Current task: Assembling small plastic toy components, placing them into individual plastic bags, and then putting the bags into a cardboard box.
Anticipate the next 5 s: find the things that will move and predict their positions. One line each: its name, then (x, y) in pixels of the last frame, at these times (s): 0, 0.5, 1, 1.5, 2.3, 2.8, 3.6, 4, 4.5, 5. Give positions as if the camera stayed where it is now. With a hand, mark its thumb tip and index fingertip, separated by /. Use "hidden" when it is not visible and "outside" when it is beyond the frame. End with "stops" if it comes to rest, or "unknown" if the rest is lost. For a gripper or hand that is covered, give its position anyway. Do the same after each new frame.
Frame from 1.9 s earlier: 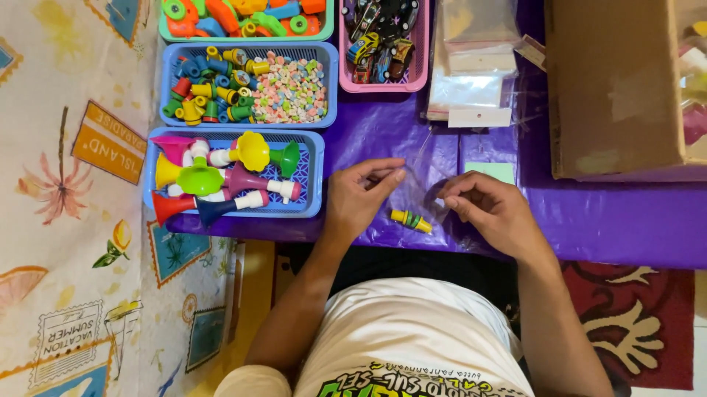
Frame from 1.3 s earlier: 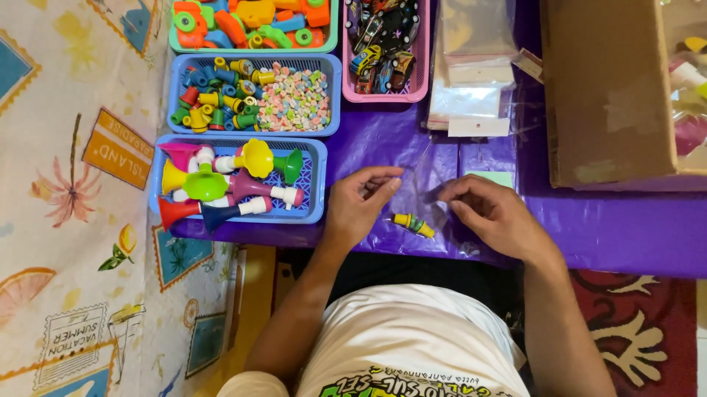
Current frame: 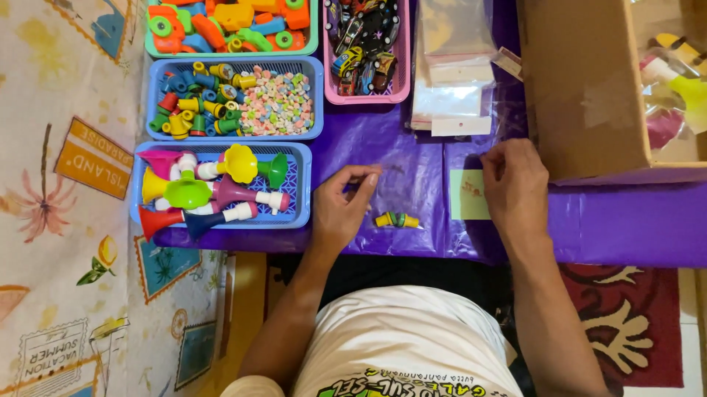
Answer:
clear plastic bag with yellow-green toy: (400, 206) (391, 208) (388, 216) (390, 218) (391, 204) (391, 197) (391, 196) (391, 196) (394, 196) (408, 198)
left hand: (375, 176)/(380, 168) (382, 182)/(384, 172) (385, 191)/(390, 183) (389, 193)/(393, 182) (377, 178)/(379, 167) (366, 171)/(369, 162) (367, 171)/(372, 163) (367, 174)/(372, 165) (367, 178)/(373, 171) (404, 217)/(378, 156)
right hand: (492, 159)/(495, 157) (387, 178)/(383, 173) (390, 182)/(386, 181) (403, 178)/(402, 182) (434, 161)/(433, 162) (532, 153)/(528, 150) (509, 165)/(516, 170) (454, 181)/(460, 155) (426, 181)/(425, 178) (438, 178)/(436, 178)

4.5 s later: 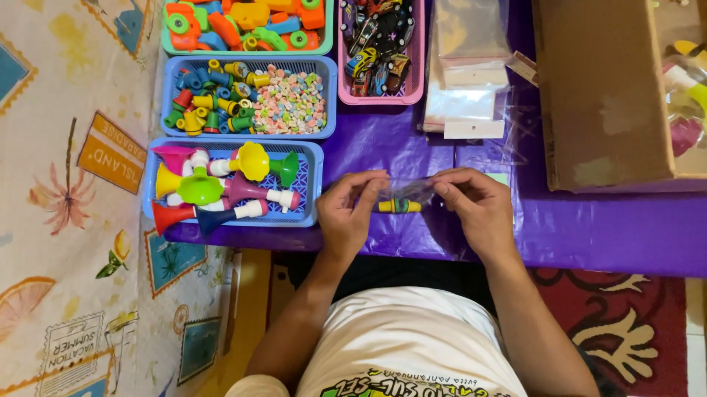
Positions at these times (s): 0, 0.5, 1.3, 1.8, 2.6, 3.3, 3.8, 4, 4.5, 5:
clear plastic bag with yellow-green toy: (404, 198) (418, 201) (414, 209) (410, 213) (407, 203) (413, 190) (415, 191) stops
left hand: (378, 180)/(384, 174) (414, 219)/(390, 158) (403, 204)/(400, 177) (401, 202)/(390, 186) (395, 175)/(392, 166) (388, 161)/(391, 154) (388, 164)/(388, 152) (391, 166)/(392, 154) (391, 168)/(397, 159) (388, 166)/(396, 159)
right hand: (436, 185)/(435, 182) (448, 182)/(447, 182) (443, 186)/(438, 187) (437, 196)/(432, 194) (436, 188)/(433, 182) (442, 171)/(438, 160) (448, 167)/(444, 158) (446, 165)/(445, 151) (450, 166)/(446, 159) (451, 172)/(446, 164)

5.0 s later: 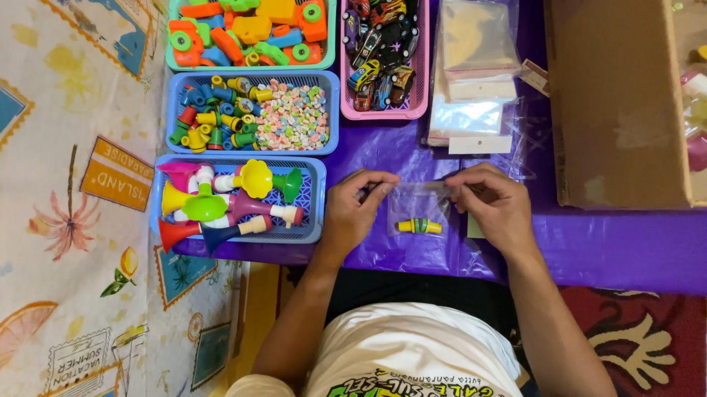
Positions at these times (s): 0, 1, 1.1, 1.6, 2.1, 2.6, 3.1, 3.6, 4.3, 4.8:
left hand: (390, 183)/(398, 176) (395, 186)/(396, 177) (397, 187)/(396, 177) (391, 184)/(388, 170) (405, 191)/(397, 170) (420, 206)/(414, 175) (416, 211)/(407, 176) (422, 212)/(418, 204) (410, 212)/(413, 198) (407, 201)/(410, 197)
right hand: (456, 188)/(450, 180) (455, 188)/(447, 178) (457, 187)/(448, 177) (442, 194)/(444, 179) (441, 198)/(445, 170) (427, 207)/(435, 168) (427, 215)/(429, 205) (434, 212)/(438, 204) (432, 204)/(434, 199) (428, 200)/(428, 193)

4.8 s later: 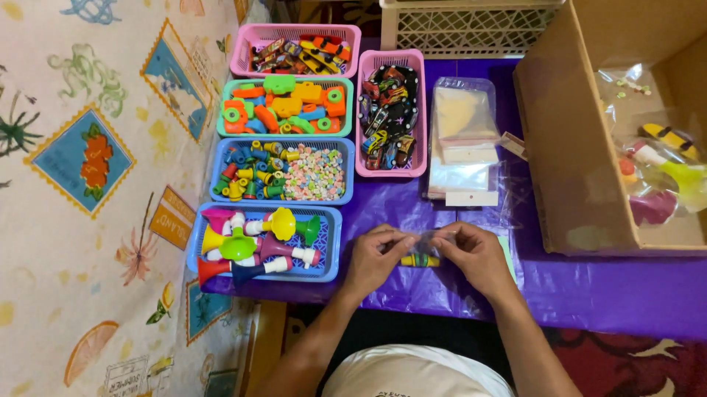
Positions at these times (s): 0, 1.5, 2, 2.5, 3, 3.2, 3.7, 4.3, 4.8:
clear plastic bag with yellow-green toy: (420, 253) (412, 240) (412, 234) (415, 234) (418, 230) (421, 231) (428, 232) stops
left hand: (415, 241)/(417, 238) (406, 229)/(409, 226) (404, 221)/(411, 221) (417, 232)/(415, 225) (416, 235)/(413, 225) (406, 222)/(410, 222) (408, 220)/(414, 227) (410, 223)/(416, 233) (413, 218)/(419, 233)
right hand: (432, 241)/(432, 235) (424, 231)/(427, 226) (435, 227)/(429, 222) (424, 232)/(423, 223) (441, 228)/(440, 220) (445, 229)/(447, 217) (453, 224)/(452, 219) (446, 228)/(447, 229) (456, 225)/(454, 233)

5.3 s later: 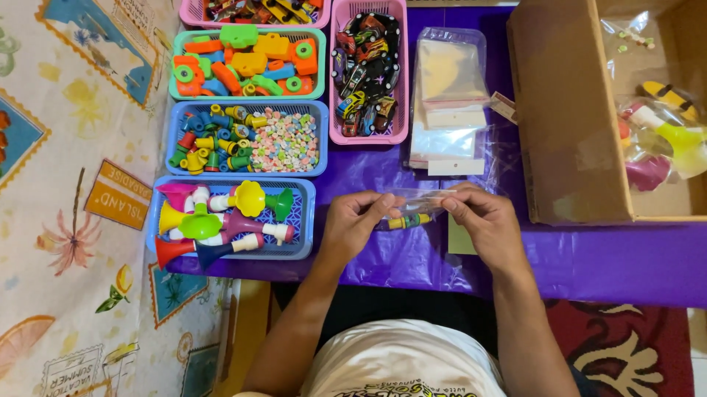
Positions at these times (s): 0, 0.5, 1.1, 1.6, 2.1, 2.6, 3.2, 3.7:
clear plastic bag with yellow-green toy: (410, 213) (413, 210) (649, 81) (649, 81) (649, 81) (649, 81) (649, 81) hidden
left hand: (394, 193)/(401, 207) (389, 190)/(394, 185) (394, 200)/(401, 190) (412, 218)/(414, 203) (416, 217)/(417, 199) (413, 216)/(415, 197) (401, 212)/(401, 185) (400, 207)/(397, 178)
right hand: (443, 200)/(438, 203) (432, 216)/(430, 205) outside (675, 163)/(669, 148) (613, 164)/(629, 150) (615, 165)/(628, 149) (480, 131)/(469, 123) (464, 118)/(464, 115)

